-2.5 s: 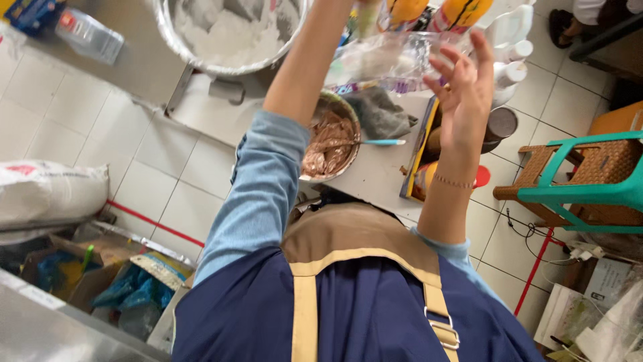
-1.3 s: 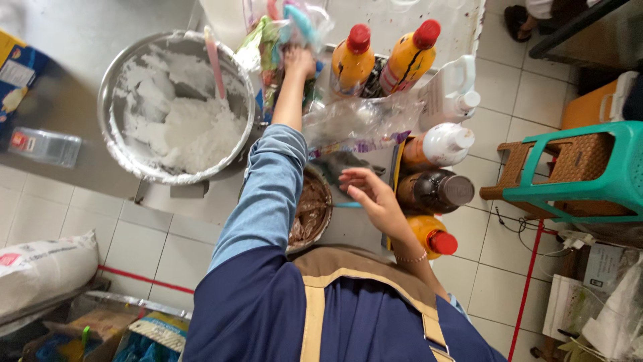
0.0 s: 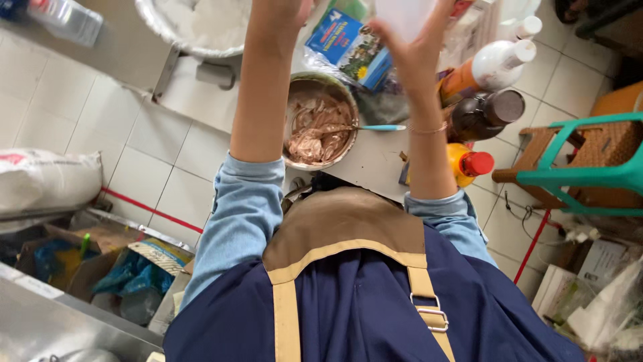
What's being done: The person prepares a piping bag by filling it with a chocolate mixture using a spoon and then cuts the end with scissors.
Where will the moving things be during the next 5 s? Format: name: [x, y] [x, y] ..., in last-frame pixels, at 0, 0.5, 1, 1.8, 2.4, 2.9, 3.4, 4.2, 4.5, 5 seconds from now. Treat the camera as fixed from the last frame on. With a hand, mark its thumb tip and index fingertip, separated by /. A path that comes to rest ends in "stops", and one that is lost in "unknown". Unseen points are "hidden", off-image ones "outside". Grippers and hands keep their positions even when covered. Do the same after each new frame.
clear plastic piping bag: [404, 16] [325, 75] [337, 66] [329, 50] [319, 70] [315, 113] [323, 114] [307, 148] [305, 146] [297, 176]
right hand: [375, 25]/outside [349, 46]/[353, 37] [403, 16]/[408, 16] [340, 89]/[387, 61] [331, 113]/[335, 104] [350, 115]/[349, 116] [381, 91]/[377, 91] [338, 104]/[335, 116] [339, 100]/[338, 106] [298, 137]/[301, 141]

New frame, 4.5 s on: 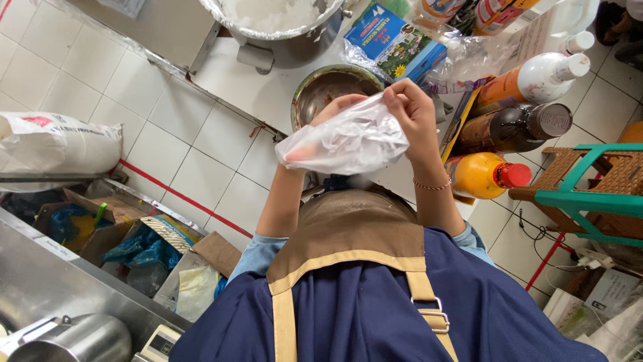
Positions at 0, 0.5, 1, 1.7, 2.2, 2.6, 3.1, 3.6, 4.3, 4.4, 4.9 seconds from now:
clear plastic piping bag: [344, 139] [331, 168] [314, 169] [278, 178] [299, 163] [298, 160] [301, 163] [269, 169] [281, 163] [284, 166] [274, 152]
spoon with light blue handle: [393, 131] [393, 131] [393, 131] [370, 126] [370, 117] [378, 129] [356, 136] [363, 116] [329, 140] [333, 138] [380, 118]
left hand: [349, 133]/[346, 95] [345, 178]/[344, 145] [345, 182]/[346, 148] [296, 178]/[291, 158] [315, 159]/[307, 151] [311, 150]/[302, 142] [312, 154]/[305, 142] [289, 170]/[289, 157] [283, 174]/[306, 142] [285, 168]/[300, 141] [302, 140]/[289, 124]
right hand: [385, 96]/[382, 103] [336, 129]/[338, 133] [357, 158]/[340, 149] [392, 133]/[399, 116] [395, 126]/[405, 128] [392, 131]/[391, 131] [370, 141]/[372, 145] [380, 125]/[382, 130] [356, 137]/[355, 135] [359, 131]/[361, 129] [396, 120]/[394, 119]

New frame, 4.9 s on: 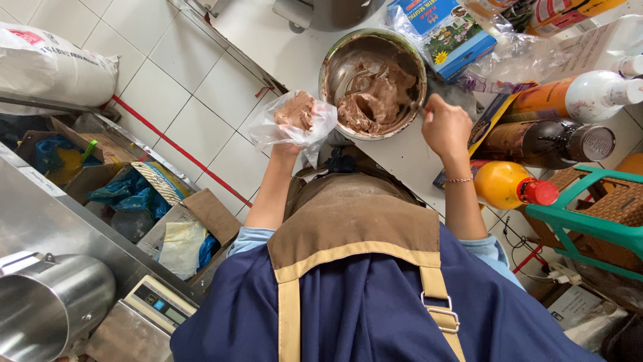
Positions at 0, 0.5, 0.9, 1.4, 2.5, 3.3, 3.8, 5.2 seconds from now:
clear plastic piping bag: [293, 121] [294, 123] [276, 128] [314, 133] [296, 118] [315, 130] [320, 135] [280, 117]
spoon with light blue handle: [412, 106] [386, 131] [406, 108] [370, 123] [373, 134] [371, 125] [392, 124] [413, 120]
left hand: [327, 114]/[314, 93] [325, 115]/[315, 95] [270, 137]/[299, 103] [315, 138]/[342, 109] [326, 105]/[316, 90] [297, 147]/[334, 96] [294, 156]/[333, 101] [267, 124]/[289, 85]
right hand: [430, 111]/[428, 110] [402, 138]/[406, 141] [427, 123]/[431, 124] [401, 127]/[405, 129] [388, 145]/[391, 147] [391, 133]/[398, 132] [428, 129]/[432, 136] [425, 123]/[428, 125]

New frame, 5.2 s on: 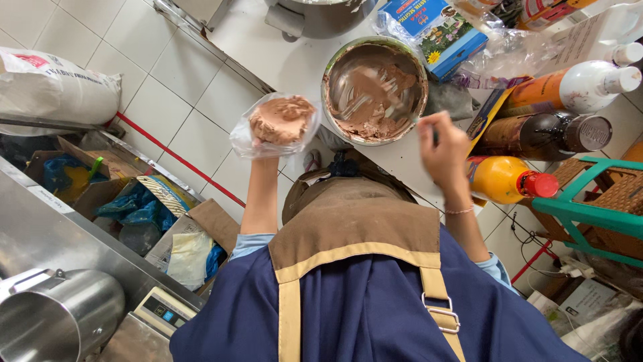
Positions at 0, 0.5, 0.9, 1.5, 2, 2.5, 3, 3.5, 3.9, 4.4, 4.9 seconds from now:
clear plastic piping bag: [276, 125] [299, 126] [311, 128] [312, 106] [304, 105] [297, 104] [299, 110] [294, 112] [332, 115] [315, 118] [303, 109]
spoon with light blue handle: [407, 121] [411, 119] [384, 137] [424, 93] [391, 114] [423, 99] [369, 122] [416, 85] [396, 98] [405, 106] [422, 112]
left hand: [264, 132]/[284, 93] [268, 133]/[315, 102] [287, 137]/[321, 102] [290, 123]/[329, 75] unknown
right hand: [419, 123]/[423, 124] [435, 121]/[433, 122] [404, 151]/[407, 154] [447, 118]/[450, 119] [429, 122]/[430, 122] [438, 113]/[440, 116] [388, 140]/[390, 142] [435, 122]/[436, 121] [432, 119]/[434, 115] [450, 121]/[450, 120] [426, 129]/[425, 130]

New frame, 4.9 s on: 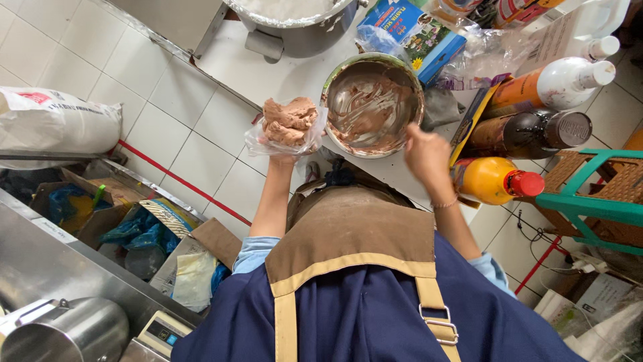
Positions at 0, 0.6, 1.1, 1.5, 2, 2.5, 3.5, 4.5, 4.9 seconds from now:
clear plastic piping bag: [286, 127] [274, 131] [290, 143] [279, 125] [268, 110] [259, 104] [261, 103] [265, 118] [268, 128]
spoon with light blue handle: [404, 121] [368, 127] [351, 130] [418, 108] [355, 94] [346, 91] [344, 97] [348, 86] [350, 65]
small metal bowl of chocolate mixture: [373, 105] [373, 105] [373, 105] [373, 105] [355, 97] [347, 93] [350, 98] [354, 103] [352, 94]
left hand: [270, 126]/[302, 105] [262, 132]/[296, 109] [268, 133]/[304, 111] [254, 120]/[289, 97] [243, 109]/[279, 86] [233, 103]/[269, 79] [231, 104]/[269, 80] unknown
right hand: [410, 138]/[409, 138] [390, 153]/[390, 153] [393, 140]/[383, 131] [433, 121]/[434, 121] [378, 88]/[376, 86] [364, 80]/[363, 77] [365, 86]/[363, 82] [373, 78]/[370, 75] [364, 50]/[368, 56]

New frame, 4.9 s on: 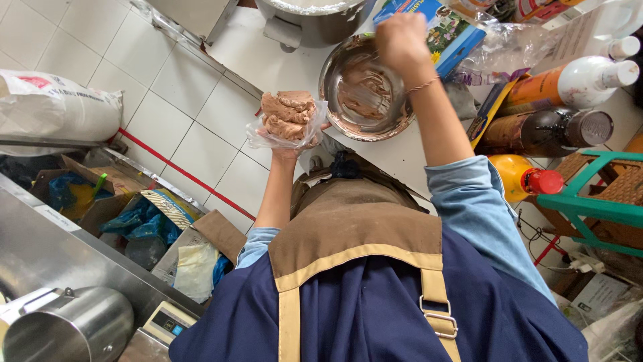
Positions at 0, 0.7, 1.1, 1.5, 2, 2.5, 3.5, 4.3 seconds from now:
clear plastic piping bag: [287, 120] [289, 121] [289, 122] [291, 119] [296, 123] [299, 119] [290, 120] [279, 103]
spoon with light blue handle: [368, 58] [400, 68] [394, 87] [405, 114] [358, 117] [356, 115] [415, 98] [410, 100]
left hand: [256, 105]/[304, 107] [256, 106]/[310, 105] [258, 108]/[312, 106] [260, 110]/[310, 106] [256, 109]/[305, 101] [258, 118]/[303, 108] [268, 116]/[317, 101] [268, 121]/[317, 103]
right hand: [383, 43]/[386, 50] [416, 48]/[422, 48] [416, 71]/[422, 69] [431, 107]/[429, 109] [375, 135]/[378, 134] [397, 129]/[391, 120] [429, 122]/[426, 111] [438, 119]/[435, 113]

